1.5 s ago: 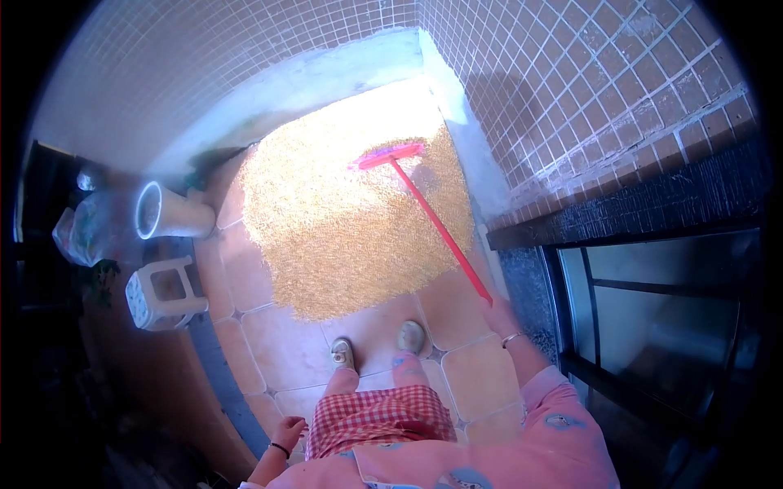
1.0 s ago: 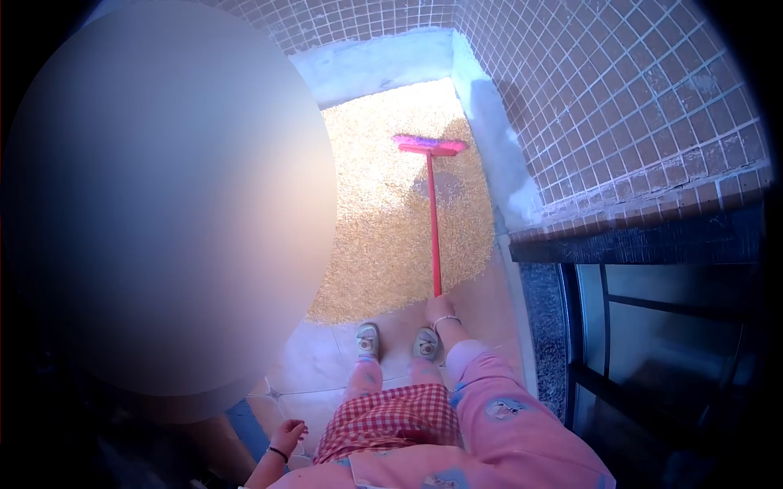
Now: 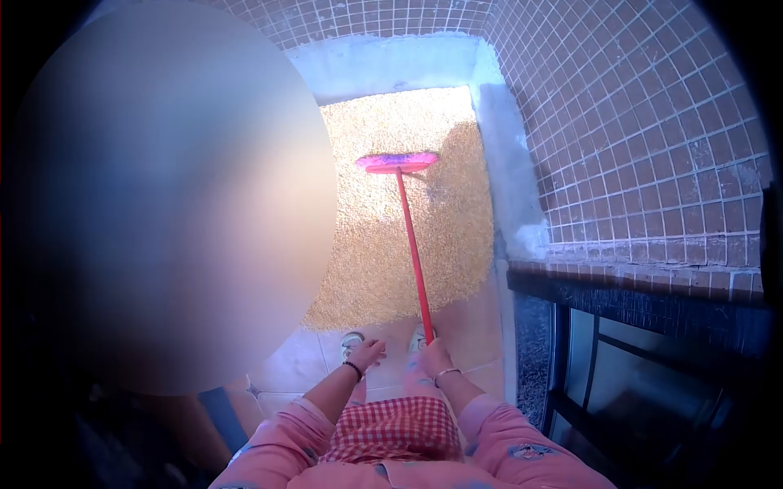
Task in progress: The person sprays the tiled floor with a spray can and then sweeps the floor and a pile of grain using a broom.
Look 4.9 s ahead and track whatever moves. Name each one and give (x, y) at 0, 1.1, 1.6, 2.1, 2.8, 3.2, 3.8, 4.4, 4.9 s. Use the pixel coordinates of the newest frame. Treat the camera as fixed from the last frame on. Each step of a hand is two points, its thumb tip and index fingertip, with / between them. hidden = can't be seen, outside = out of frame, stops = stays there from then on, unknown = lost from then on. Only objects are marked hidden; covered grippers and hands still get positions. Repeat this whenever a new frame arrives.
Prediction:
red broom with pink head: (412, 242) (384, 246) (360, 234) (450, 172) (439, 241) (424, 276) (479, 254) (479, 276) (484, 310)
left hand: (384, 341)/(384, 346) (398, 281)/(395, 296) (393, 294)/(391, 304) (461, 200)/(456, 205) (422, 296)/(414, 286) (422, 359)/(412, 352) (484, 308)/(476, 306) (477, 313)/(473, 317) (482, 353)/(477, 356)
right hand: (423, 343)/(431, 347) (402, 339)/(404, 326) (413, 356)/(410, 339) (469, 223)/(465, 213) (415, 323)/(404, 328) (429, 404)/(416, 412) (496, 341)/(493, 330) (481, 364)/(471, 363) (483, 411)/(473, 411)

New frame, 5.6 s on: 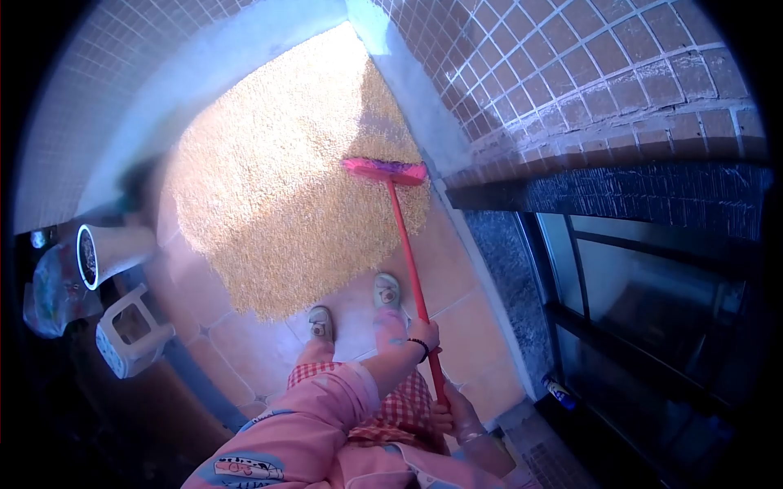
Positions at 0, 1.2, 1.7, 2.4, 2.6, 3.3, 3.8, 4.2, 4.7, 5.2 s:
red broom with pink head: (412, 271) (423, 318) (420, 315) (430, 336) (411, 315) (332, 340) (284, 345) (274, 346) (314, 364) (428, 382)
left hand: (435, 323)/(427, 327) (458, 384)/(454, 390) (466, 396)/(461, 398) (477, 397)/(476, 401) (462, 379)/(462, 382) (394, 404)/(394, 405) (333, 401)/(333, 400) (346, 413)/(342, 423) (361, 393)/(356, 401) (459, 430)/(453, 427)
right hand: (448, 387)/(437, 379) (467, 435)/(459, 422) (473, 450)/(470, 435) (493, 442)/(488, 430) (485, 433)/(480, 424) (402, 472)/(406, 453) (349, 471)/(351, 454) (366, 484)/(371, 470) (370, 480)/(378, 475) outside/(445, 483)

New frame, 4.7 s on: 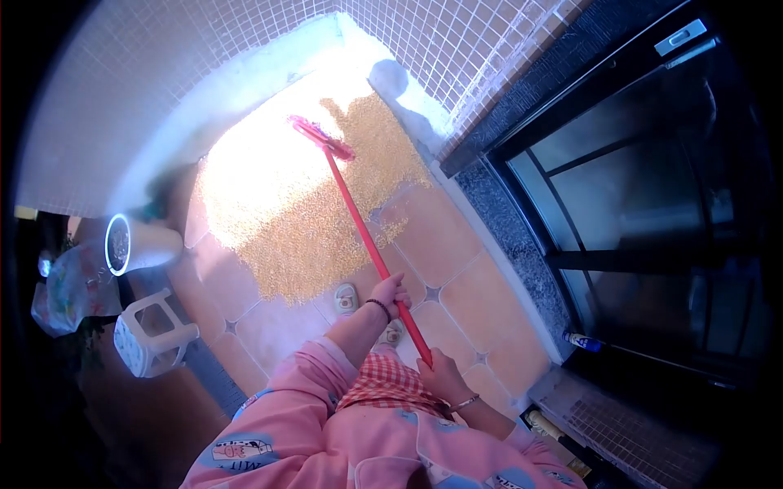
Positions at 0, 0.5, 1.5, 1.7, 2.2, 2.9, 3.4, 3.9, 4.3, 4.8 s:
red broom with pink head: (363, 232) (452, 216) (470, 232) (435, 248) (434, 251) (424, 230) (410, 230) (416, 251) (389, 265) (420, 260)
left hand: (400, 271)/(397, 280) (490, 280)/(484, 282) (496, 298)/(489, 297) (469, 334)/(462, 334) (340, 336)/(337, 337) (295, 333)/(295, 336) (289, 329)/(289, 332) (290, 333)/(290, 336) (298, 332)/(297, 335) (299, 332)/(297, 335)
right hand: (420, 360)/(427, 358) (495, 351)/(494, 334) (490, 369)/(494, 349) (465, 399)/(466, 383) (443, 337)/(450, 323) (433, 311)/(439, 296) (425, 318)/(431, 304) (429, 352)/(434, 340) (429, 374)/(429, 360) (435, 342)/(436, 331)

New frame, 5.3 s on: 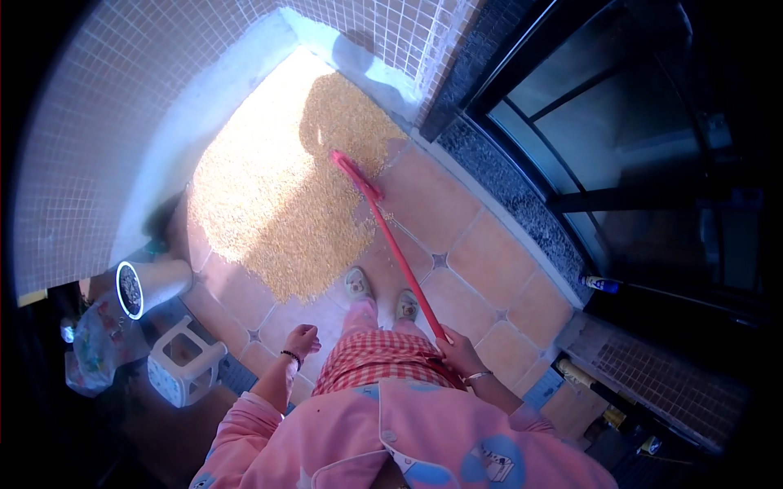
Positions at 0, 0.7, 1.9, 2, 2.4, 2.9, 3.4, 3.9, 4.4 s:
red broom with pink head: (395, 248) (404, 279) (425, 327) (426, 328) (414, 311) (432, 230) (405, 186) (425, 198) (436, 204)
right hand: (438, 342)/(437, 330) (464, 377)/(462, 360) (486, 409)/(482, 393) (481, 403)/(477, 387) (475, 389)/(471, 373) (485, 322)/(486, 302) (447, 252)/(447, 237) (465, 272)/(467, 256) (475, 277)/(476, 261)

